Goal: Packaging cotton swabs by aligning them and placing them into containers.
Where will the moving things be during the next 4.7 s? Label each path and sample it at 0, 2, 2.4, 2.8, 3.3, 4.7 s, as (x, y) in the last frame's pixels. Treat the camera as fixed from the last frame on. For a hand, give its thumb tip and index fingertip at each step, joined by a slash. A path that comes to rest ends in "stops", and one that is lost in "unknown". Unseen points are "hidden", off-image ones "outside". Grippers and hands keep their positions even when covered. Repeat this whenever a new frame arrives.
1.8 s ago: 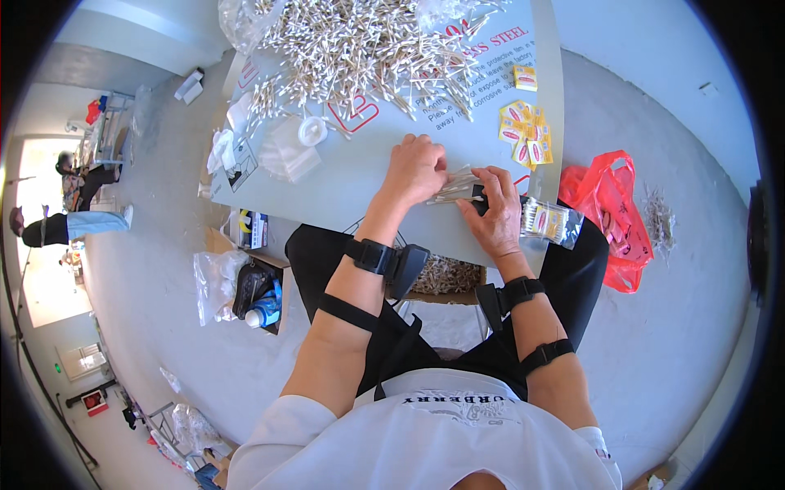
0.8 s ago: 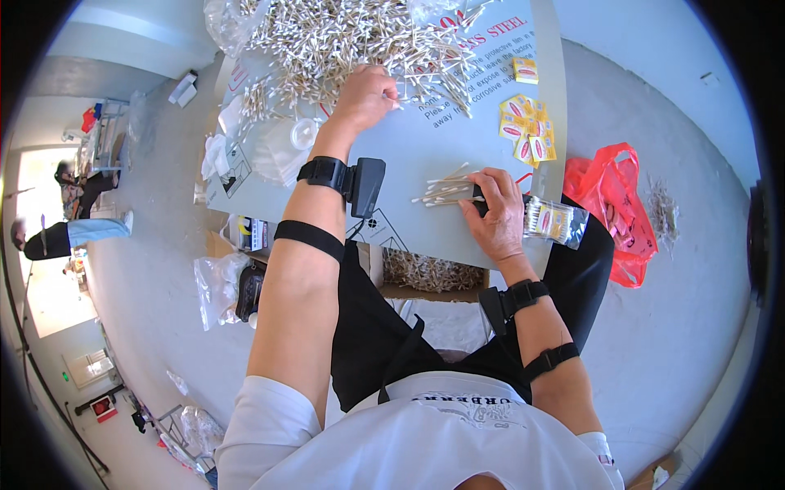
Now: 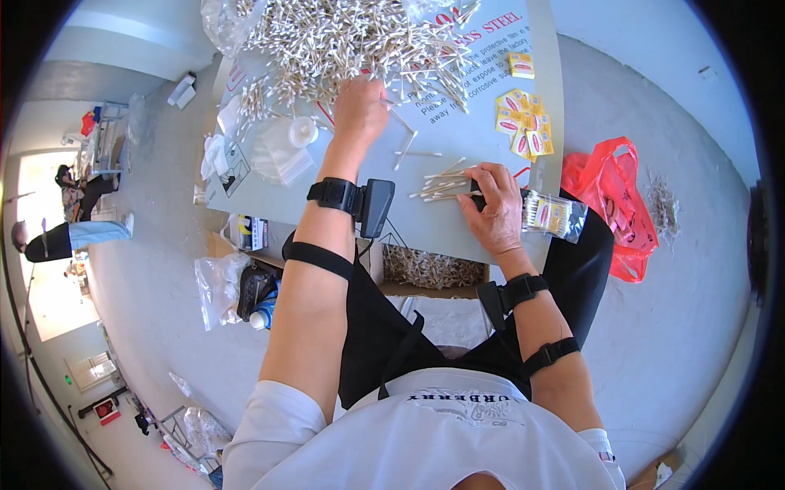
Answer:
small handful of cotton swabs: (406, 141) (407, 122) (410, 113) (417, 113) (449, 149) hidden
left hand: (384, 102)/(385, 100) (394, 130)/(393, 124) (393, 111)/(391, 110) (402, 121)/(401, 119) (433, 149)/(434, 149) (412, 164)/(415, 137)
right hand: (466, 199)/(471, 174) (465, 197)/(470, 173) (466, 197)/(470, 173) (466, 197)/(471, 174) (467, 195)/(473, 176) (511, 162)/(502, 143)

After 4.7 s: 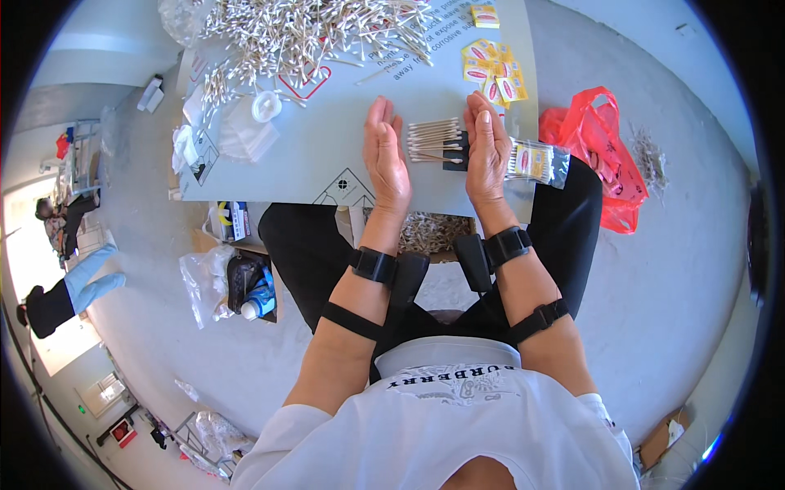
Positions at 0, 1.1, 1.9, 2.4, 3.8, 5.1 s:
row of wooden cotton swabs: (434, 141) (443, 139) (443, 147) (450, 148) (458, 149) hidden
left hand: (379, 121)/(382, 97) (444, 173)/(422, 117) (410, 121)/(397, 96) (413, 118)/(412, 97) (451, 135)/(429, 98) unknown
right hand: (484, 110)/(473, 94) (467, 159)/(467, 148) (471, 120)/(461, 103) (494, 122)/(481, 102) (494, 134)/(500, 105) (519, 160)/(532, 126)

